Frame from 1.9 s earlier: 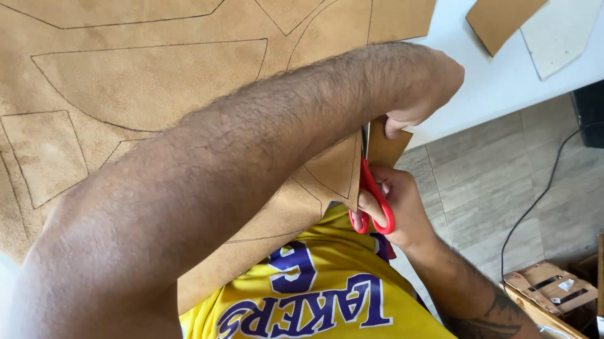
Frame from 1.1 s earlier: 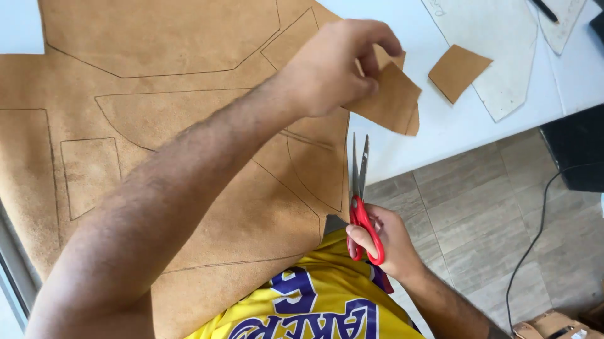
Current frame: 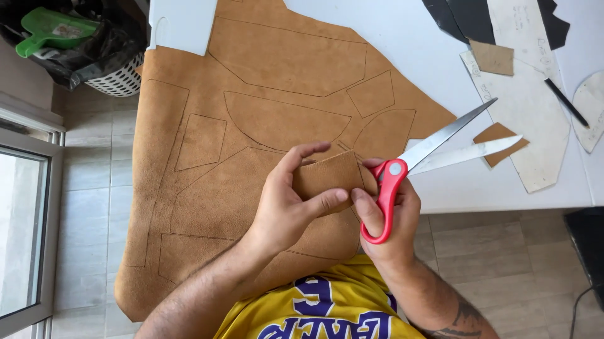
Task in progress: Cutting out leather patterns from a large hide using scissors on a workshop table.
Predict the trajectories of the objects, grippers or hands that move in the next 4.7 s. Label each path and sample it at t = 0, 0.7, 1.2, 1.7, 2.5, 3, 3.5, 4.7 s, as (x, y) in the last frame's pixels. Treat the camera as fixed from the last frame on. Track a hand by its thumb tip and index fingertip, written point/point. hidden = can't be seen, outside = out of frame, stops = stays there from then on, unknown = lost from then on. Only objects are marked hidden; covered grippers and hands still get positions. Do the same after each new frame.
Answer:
red-handled scissors: (395, 169) (348, 219) (347, 222) (346, 221) (345, 222) (346, 223) (345, 223) (344, 228)
tan leather piece with a curved edge: (332, 175) (319, 186) (320, 189) (318, 188) (318, 191) (317, 192) (316, 193) (313, 194)
left hand: (345, 191)/(326, 142) (321, 180)/(311, 168) (320, 181)/(310, 169) (318, 181)/(308, 169) (318, 181)/(308, 170) (319, 182)/(308, 170) (319, 182)/(307, 170) (322, 186)/(307, 171)
right hand: (357, 189)/(369, 165) (336, 246)/(331, 230) (334, 249)/(331, 231) (334, 248)/(330, 230) (332, 248)/(329, 230) (335, 248)/(330, 230) (334, 248)/(330, 230) (330, 252)/(329, 240)

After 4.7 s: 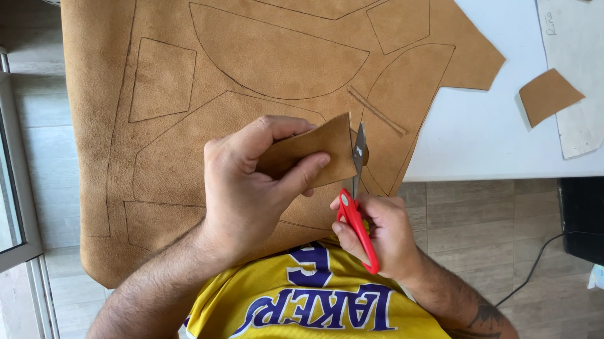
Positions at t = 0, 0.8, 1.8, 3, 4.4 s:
red-handled scissors: (349, 200) (357, 198) (384, 189) (423, 262) (399, 233)
large tan leather hide: (240, 99) (240, 99) (240, 99) (250, 109) (268, 118)
tan leather piece with a curved edge: (311, 153) (321, 169) (316, 158) (599, 115) (599, 115)
thin straight leather strip: (377, 110) (377, 110) (377, 110) (377, 110) (416, 139)
small curved leather offcut: hidden hidden (338, 94) (338, 94) (362, 104)
left hand: (329, 155)/(309, 134) (338, 171)/(327, 147) (332, 160)/(317, 135) (335, 189)/(328, 113) (394, 142)/(394, 140)
right hand: (331, 228)/(330, 213) (338, 222)/(345, 216) (362, 217)/(361, 207) (402, 285)/(396, 264) (380, 254)/(379, 254)

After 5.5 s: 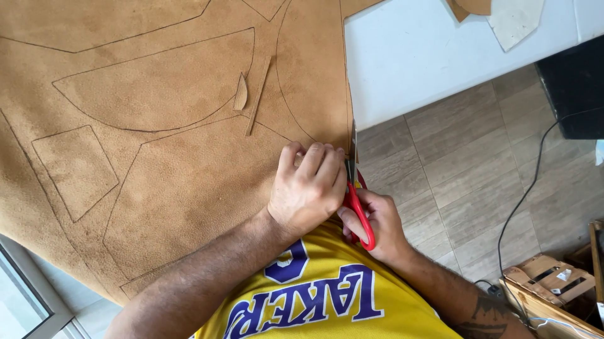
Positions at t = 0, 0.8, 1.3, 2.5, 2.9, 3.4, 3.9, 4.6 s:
red-handled scissors: (352, 191) (353, 189) (355, 186) (357, 183) (359, 179) (358, 180) (362, 173) (362, 177)
large tan leather hide: (165, 132) (168, 130) (171, 130) (175, 132) stops
left hand: (340, 162)/(340, 157) (343, 164)/(340, 162) (343, 166)/(339, 162) (345, 171)/(342, 169) (347, 180)/(343, 176) (346, 183)/(343, 176) (349, 190)/(346, 181) (348, 189)/(345, 182)
right hand: (339, 211)/(341, 214) (338, 215)/(339, 211) (338, 207)/(344, 213) (335, 204)/(348, 212) (339, 197)/(349, 204) (333, 200)/(345, 205) (342, 196)/(348, 196) (345, 192)/(352, 207)

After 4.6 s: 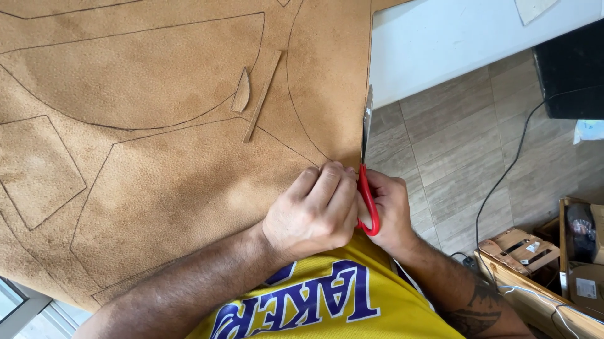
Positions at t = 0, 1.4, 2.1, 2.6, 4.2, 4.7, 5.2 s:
red-handled scissors: (363, 169) (368, 149) (369, 141) (369, 144) (369, 140) (368, 133) (373, 124)
large tan leather hide: (154, 132) (156, 132) (157, 131) (157, 133) (193, 76) (204, 37) (202, 46)
left hand: (355, 190)/(350, 179) (354, 193)/(350, 183) (351, 193)/(350, 184) (350, 195)/(351, 185) (370, 5)/outside outside outside
right hand: (346, 185)/(352, 200) (349, 169)/(354, 172) (347, 164)/(350, 160) (351, 164)/(356, 172) (342, 159)/(346, 156) (342, 150)/(350, 157) (372, 149)/(362, 147)

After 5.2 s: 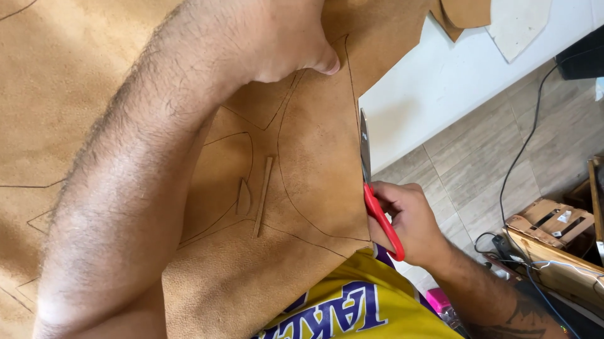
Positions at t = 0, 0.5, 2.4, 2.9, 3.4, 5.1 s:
red-handled scissors: (368, 188) (371, 191) (372, 180) (372, 174) (370, 169) (370, 157)
large tan leather hide: (193, 174) (196, 178) hidden hidden (187, 179) (184, 183)
right hand: (371, 214)/(361, 214) (369, 209)/(364, 210) (366, 197)/(366, 199) (362, 201)/(366, 196) (359, 197)/(368, 195) (352, 189)/(372, 192)

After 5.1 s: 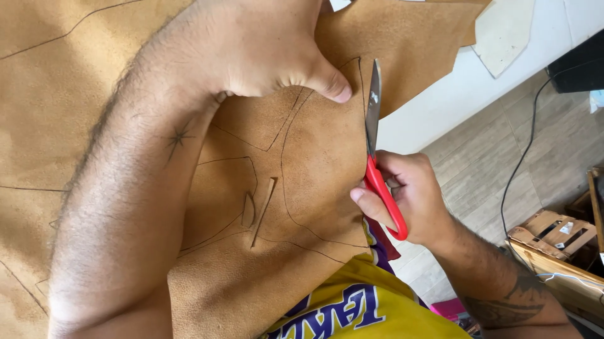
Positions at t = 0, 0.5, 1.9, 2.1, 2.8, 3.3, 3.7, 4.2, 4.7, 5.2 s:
red-handled scissors: (371, 162) (374, 160) (377, 143) (377, 145) (376, 167) (420, 186) (400, 227) (385, 312) (344, 333) (333, 304)
large tan leather hide: (198, 184) (194, 182) (198, 186) (197, 186) (163, 199) (145, 205) (124, 232) (95, 271) (98, 334) (134, 314)
left hand: (346, 103)/(326, 33) (350, 105)/(324, 43) (359, 126)/outside (358, 125)/(380, 4) unknown
right hand: (354, 192)/(373, 194) (357, 188)/(376, 192) (357, 172)/(379, 173) (358, 168)/(375, 176) (372, 202)/(365, 181) (417, 221)/(403, 202) (403, 260)/(386, 241) outside/(383, 326) outside outside/(341, 333)

